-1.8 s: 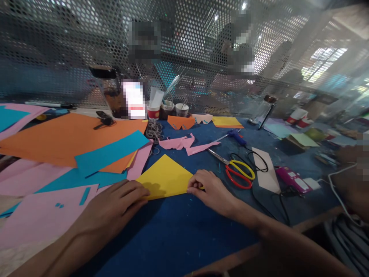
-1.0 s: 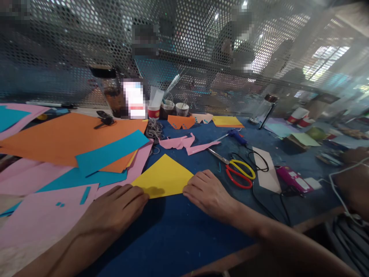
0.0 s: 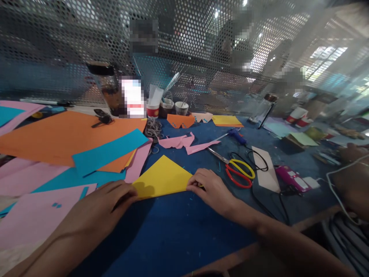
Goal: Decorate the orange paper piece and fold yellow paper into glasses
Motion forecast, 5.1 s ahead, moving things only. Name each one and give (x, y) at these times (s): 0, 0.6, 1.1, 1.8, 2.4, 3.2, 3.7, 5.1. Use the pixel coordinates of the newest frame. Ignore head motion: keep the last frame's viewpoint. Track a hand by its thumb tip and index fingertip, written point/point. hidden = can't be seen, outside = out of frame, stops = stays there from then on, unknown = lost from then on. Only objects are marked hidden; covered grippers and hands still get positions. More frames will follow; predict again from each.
left hand: (139, 195)/(138, 196) (125, 191)/(127, 194) (124, 190)/(123, 195) (124, 191)/(121, 197) (121, 204)/(144, 198) (152, 221)/(155, 197) (153, 224)/(158, 197) (151, 222)/(157, 199)
right hand: (188, 187)/(190, 188) (189, 185)/(191, 187) (190, 185)/(192, 186) (189, 184)/(192, 184) (193, 184)/(194, 182) (193, 183)/(194, 182) (199, 182)/(196, 183) (191, 225)/(182, 198)

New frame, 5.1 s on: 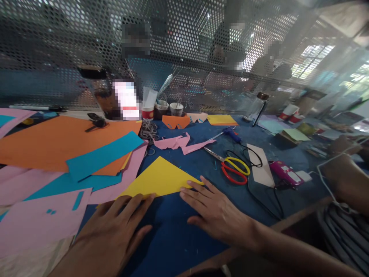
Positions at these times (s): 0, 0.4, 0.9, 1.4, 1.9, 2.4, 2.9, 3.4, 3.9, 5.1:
left hand: (148, 223)/(154, 200) (143, 227)/(148, 202) (139, 227)/(143, 201) (140, 209)/(145, 200) (142, 201)/(143, 202) (145, 195)/(143, 198) (142, 189)/(140, 193) (142, 216)/(151, 201) (151, 216)/(156, 198) (153, 219)/(156, 197)
right hand: (188, 224)/(179, 197) (206, 205)/(197, 191) (212, 196)/(202, 186) (184, 193)/(185, 190) (184, 189)/(186, 191) (182, 188)/(184, 189) (182, 184)/(184, 184) (182, 184)/(185, 184) (165, 223)/(158, 202) (177, 220)/(170, 194)

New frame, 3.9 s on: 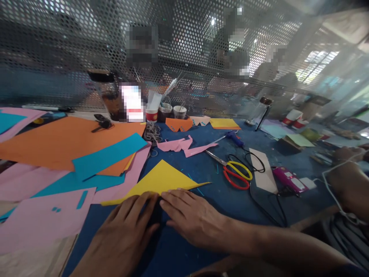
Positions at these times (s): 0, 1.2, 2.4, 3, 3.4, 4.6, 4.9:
left hand: (152, 218)/(158, 200) (154, 221)/(158, 199) (138, 206)/(141, 201) (144, 195)/(141, 197) (141, 192)/(141, 194) (128, 210)/(149, 198) (137, 215)/(156, 201)
right hand: (166, 225)/(159, 204) (179, 223)/(172, 196) (194, 189)/(194, 188) (195, 185)/(195, 188) (194, 182)/(195, 185) (193, 190)/(188, 191) (187, 200)/(180, 193)

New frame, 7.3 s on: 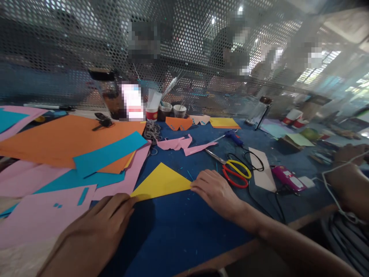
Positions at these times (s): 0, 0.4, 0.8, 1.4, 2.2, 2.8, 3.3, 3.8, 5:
left hand: (129, 214)/(137, 207) (135, 201)/(136, 203) (137, 192)/(136, 196) (129, 206)/(148, 199) (144, 209)/(155, 198) (145, 213)/(151, 197) (124, 220)/(131, 200) (122, 224)/(131, 202) (141, 213)/(144, 196)
right hand: (193, 188)/(193, 189) (194, 188)/(193, 189) (194, 182)/(195, 186) (192, 183)/(189, 183) (159, 213)/(158, 201) (193, 195)/(186, 189) (201, 192)/(192, 187) (199, 194)/(192, 187) (192, 185)/(193, 186)

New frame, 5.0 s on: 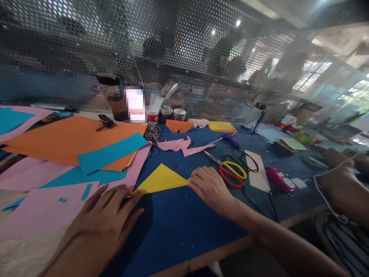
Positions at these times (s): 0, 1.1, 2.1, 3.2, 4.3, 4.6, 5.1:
yellow triangular folded paper: (163, 180) (169, 184) (167, 192) (170, 188) (169, 182) stops
right hand: (190, 184)/(191, 184) (172, 167)/(177, 151) (172, 180)/(173, 178) (175, 175)/(176, 173) (172, 186)/(176, 187) (173, 186)/(178, 187) (172, 187)/(179, 187)

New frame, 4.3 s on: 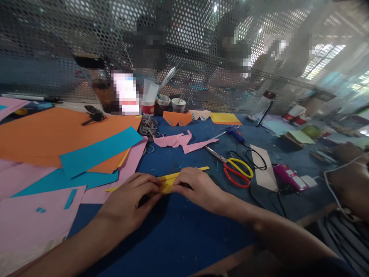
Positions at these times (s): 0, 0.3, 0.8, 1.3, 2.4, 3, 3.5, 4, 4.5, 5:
right hand: (171, 189)/(175, 189) (172, 188)/(178, 189) (171, 189)/(179, 189) (171, 189)/(178, 189) (171, 189)/(179, 189) (172, 188)/(179, 188) (176, 177)/(178, 181) (181, 172)/(180, 174) (179, 178)/(180, 179) (173, 190)/(175, 184)

